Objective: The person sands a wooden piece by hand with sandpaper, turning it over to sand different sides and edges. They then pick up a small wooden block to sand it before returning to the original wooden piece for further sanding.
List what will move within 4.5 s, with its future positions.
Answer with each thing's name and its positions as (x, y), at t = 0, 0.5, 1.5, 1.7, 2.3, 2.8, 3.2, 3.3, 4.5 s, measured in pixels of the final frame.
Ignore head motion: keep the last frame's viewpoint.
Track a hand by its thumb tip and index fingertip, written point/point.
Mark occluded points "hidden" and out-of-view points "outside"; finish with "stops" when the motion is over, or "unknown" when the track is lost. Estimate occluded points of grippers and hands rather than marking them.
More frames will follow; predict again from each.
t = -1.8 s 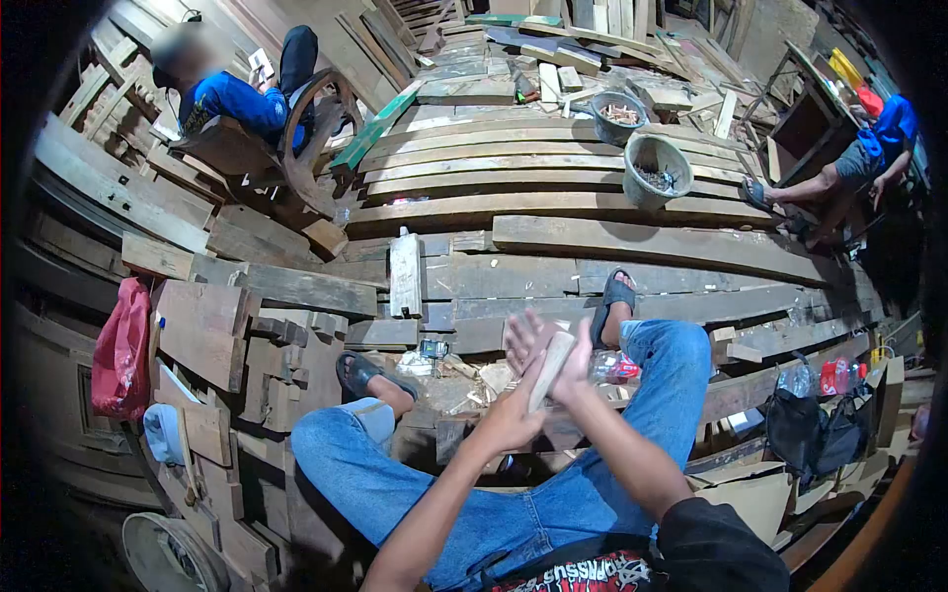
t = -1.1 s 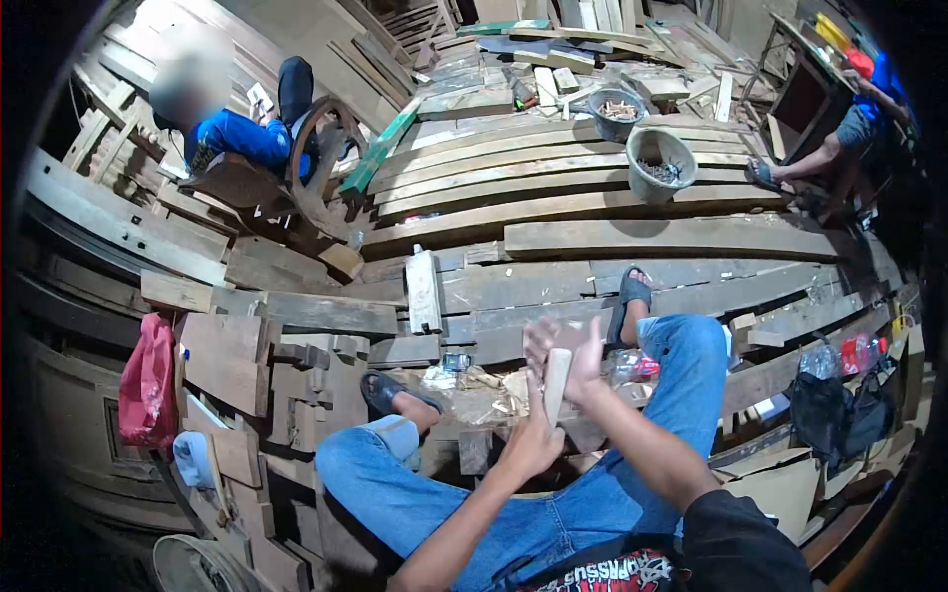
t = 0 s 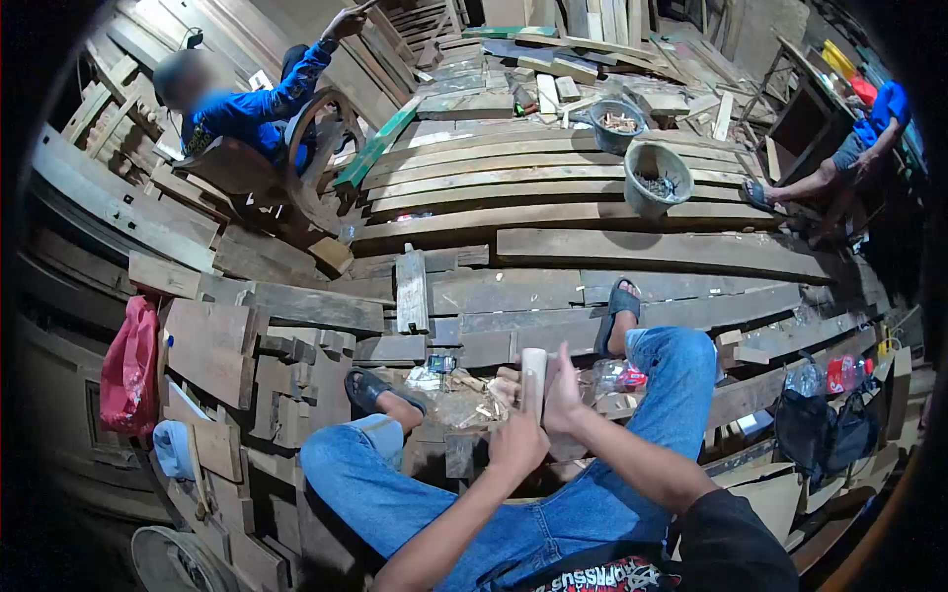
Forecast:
curved pale wooden piece: (533, 389) (547, 394) (539, 390) (536, 381) (548, 402) (530, 391) (542, 388) (548, 386) (464, 344)
reddish-brown sandpaper: hidden hidden (537, 351) (528, 350) hidden hidden hidden hidden (593, 317)
left hand: (534, 428)/(521, 382) (547, 441)/(544, 375) (536, 431)/(531, 370) (537, 420)/(527, 361) (538, 437)/(541, 382) (535, 424)/(533, 370) (545, 406)/(543, 370) (547, 402)/(544, 368) (468, 363)/(480, 366)
right hand: (567, 342)/(514, 359) (584, 329)/(530, 334) (564, 336)/(519, 334) (565, 337)/(523, 333) (582, 345)/(542, 339) (562, 348)/(521, 345) (571, 343)/(535, 337) (573, 343)/(536, 338) (597, 308)/(581, 305)

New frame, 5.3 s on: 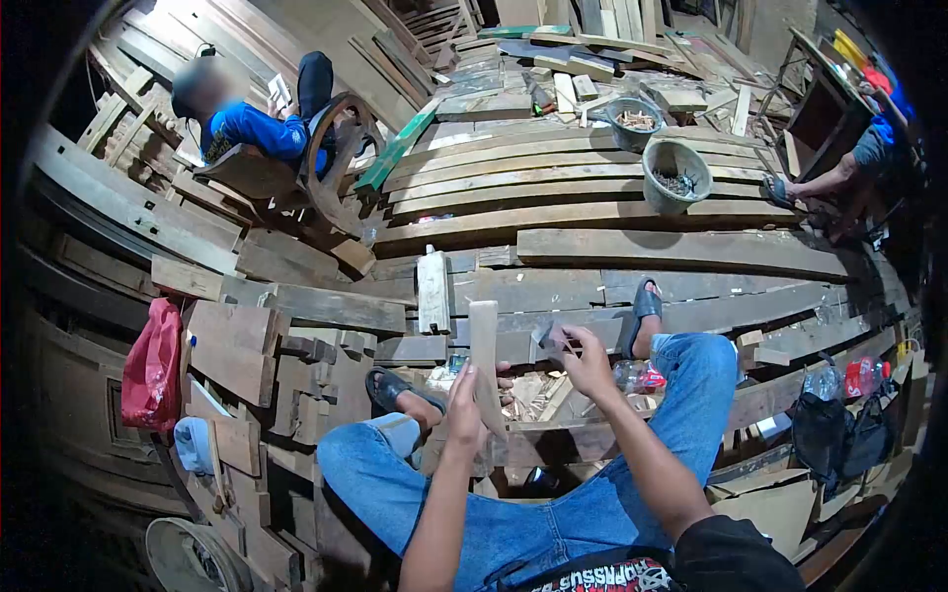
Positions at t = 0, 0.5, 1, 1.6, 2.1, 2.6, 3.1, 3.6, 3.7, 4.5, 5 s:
curved pale wooden piece: (486, 364) (488, 372) (495, 376) (476, 424) (452, 394) (476, 410) (480, 408) (493, 410) (497, 412) (488, 402) (513, 388)
reddish-brown sandpaper: (554, 340) (553, 351) (543, 374) (546, 392) (543, 377) (552, 359) (550, 357) (555, 358) (555, 356) (543, 366) (543, 362)
left hand: (471, 367)/(493, 357) (476, 371)/(489, 358) (503, 390)/(503, 372) (477, 444)/(469, 410) (448, 397)/(437, 379) (451, 380)/(462, 376) (479, 390)/(484, 388) (492, 396)/(501, 391) (497, 397)/(509, 394) (477, 383)/(493, 381) (515, 388)/(491, 363)
right hand: (563, 344)/(561, 329) (568, 353)/(558, 335) (557, 368)/(544, 355) (554, 384)/(543, 372) (542, 373)/(541, 357) (560, 330)/(532, 351) (552, 341)/(552, 341) (544, 344)/(543, 350) (544, 344)/(542, 348) (539, 355)/(536, 349) (554, 340)/(536, 341)

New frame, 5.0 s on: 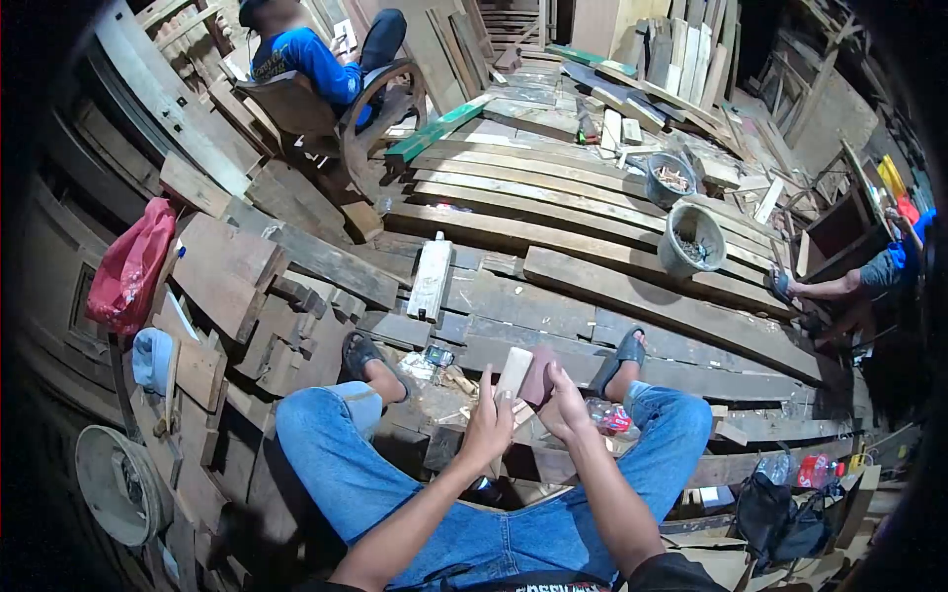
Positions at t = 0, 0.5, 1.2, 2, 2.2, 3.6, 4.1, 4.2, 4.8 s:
curved pale wooden piece: (505, 394) (530, 414) (525, 395) (529, 399) (510, 381) (521, 390) (529, 398) (525, 400) (508, 401)
reddish-brown sandpaper: (538, 377) (535, 361) (535, 363) (520, 380) (531, 387) (543, 363) (555, 362) (559, 363) (583, 370)
left hand: (508, 394)/(490, 365) (526, 414)/(500, 381) (524, 393)/(485, 367) (523, 387)/(489, 370) (506, 378)/(480, 364) (512, 385)/(498, 381) (534, 402)/(514, 385) (536, 417)/(517, 390) (497, 386)/(513, 389)
right hand: (556, 359)/(537, 355) (561, 352)/(537, 350) (589, 357)/(539, 348) (587, 377)/(531, 367) (581, 380)/(526, 368) (587, 378)/(534, 359) (568, 366)/(555, 373) (560, 365)/(550, 370) (579, 373)/(580, 370)

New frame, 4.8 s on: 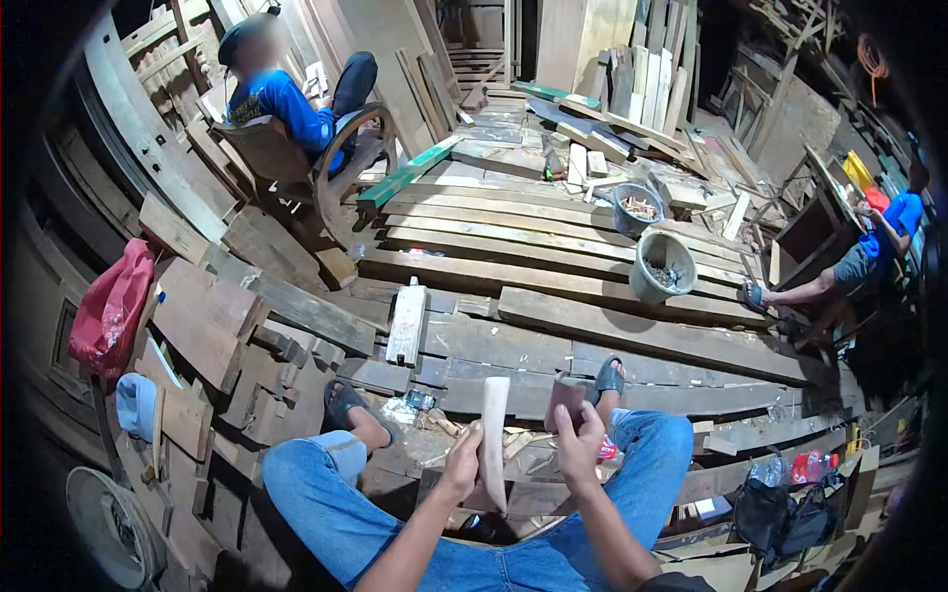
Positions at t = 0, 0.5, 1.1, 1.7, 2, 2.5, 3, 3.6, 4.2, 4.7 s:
curved pale wooden piece: (493, 441) (463, 479) (493, 466) (500, 448) (497, 444) (509, 449) (494, 438) (504, 449) stops
reddish-brown sandpaper: (564, 406) (538, 427) (516, 425) (523, 427) (522, 424) (541, 417) (524, 427) (538, 406) (521, 421) (525, 424)
left hand: (482, 427)/(498, 429) (483, 476)/(469, 465) (493, 465)/(501, 457) (514, 472)/(497, 459) (507, 463)/(496, 459) (505, 462)/(505, 475) (496, 456)/(496, 468) (493, 463)/(497, 484) (490, 455)/(486, 469) (502, 465)/(492, 469)
right hand: (561, 409)/(561, 406) (534, 433)/(540, 418) (513, 429)/(517, 421) (522, 419)/(514, 426) (505, 425)/(514, 415) (531, 404)/(524, 410) (524, 416)/(515, 420) (535, 401)/(524, 403) (531, 424)/(516, 425) (529, 418)/(511, 419)

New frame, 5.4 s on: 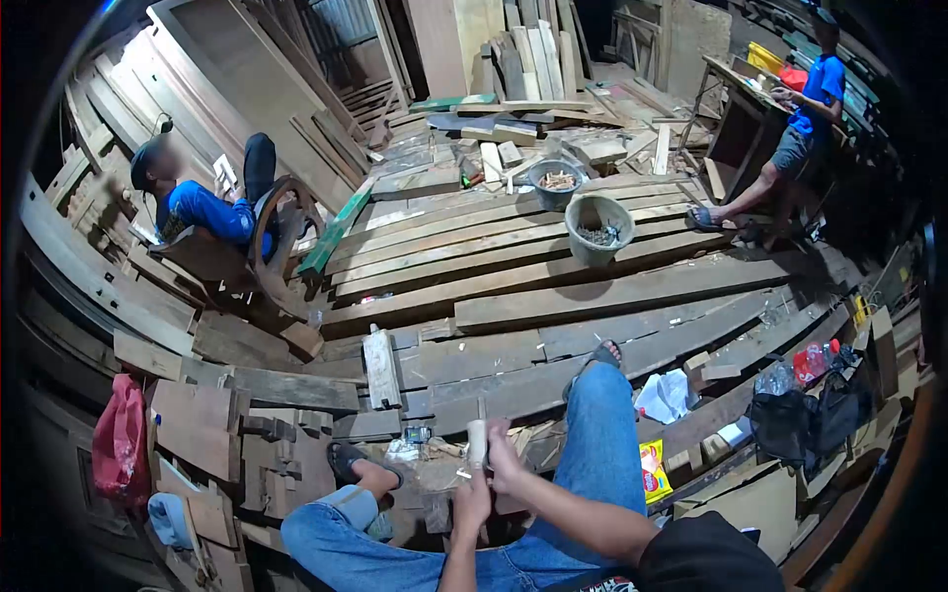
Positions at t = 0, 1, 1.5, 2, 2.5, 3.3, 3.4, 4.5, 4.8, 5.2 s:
curved pale wooden piece: (477, 453) (493, 446) (471, 458) (457, 455) (472, 448) (475, 452) (480, 452) (495, 452) stops
reddish-brown sandpaper: (487, 431) (503, 407) (485, 427) (486, 426) (492, 429) (489, 430) stops
left hand: (479, 466)/(484, 481) (486, 466)/(499, 486) (469, 466)/(473, 459) (468, 466)/(459, 455) (485, 467)/(468, 450) (482, 468)/(467, 450) (486, 470)/(471, 451) (502, 474)/(484, 453) stops
right hand: (495, 426)/(480, 435) (506, 398)/(495, 401) (489, 417)/(479, 419) (487, 418)/(481, 417) (489, 420)/(483, 420) (492, 425)/(486, 425) (496, 422)/(487, 425) (513, 410)/(487, 431) (515, 409)/(491, 423) (515, 408)/(488, 423)

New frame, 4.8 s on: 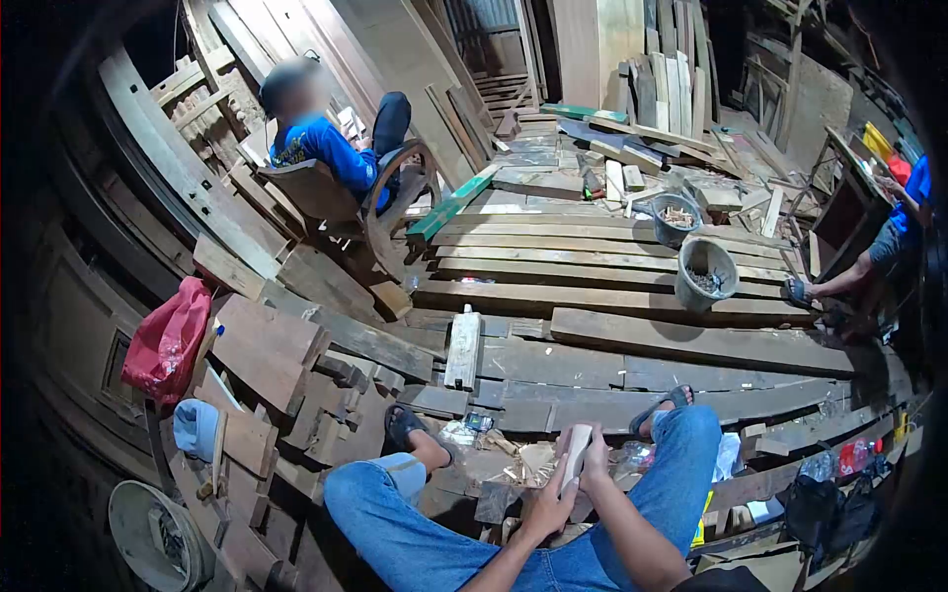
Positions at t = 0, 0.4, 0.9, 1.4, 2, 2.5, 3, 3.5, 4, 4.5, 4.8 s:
curved pale wooden piece: (573, 459) (568, 456) (573, 461) (576, 458) (551, 453) (559, 454) (569, 459) (557, 456) (569, 458) (564, 450) (578, 456)
reddish-brown sandpaper: (566, 443) (566, 442) (566, 440) (574, 427) (566, 439) (570, 435) (574, 421) (570, 429) (577, 419) stops
left hand: (577, 481)/(563, 457) (572, 478)/(559, 457) (576, 482)/(563, 454) (571, 480)/(561, 458) (552, 470)/(547, 477) (560, 471)/(557, 482) (568, 478)/(562, 484) (556, 471)/(554, 481) (561, 473)/(558, 488) (564, 473)/(552, 452) (569, 478)/(565, 452)
right hand: (599, 423)/(572, 431) (603, 422)/(571, 430) (605, 417)/(570, 424) (602, 419)/(578, 427) (575, 431)/(562, 447) (585, 425)/(566, 428) (593, 418)/(570, 423) (584, 428)/(564, 427) (597, 419)/(577, 420) (586, 421)/(568, 425) (601, 418)/(584, 421)

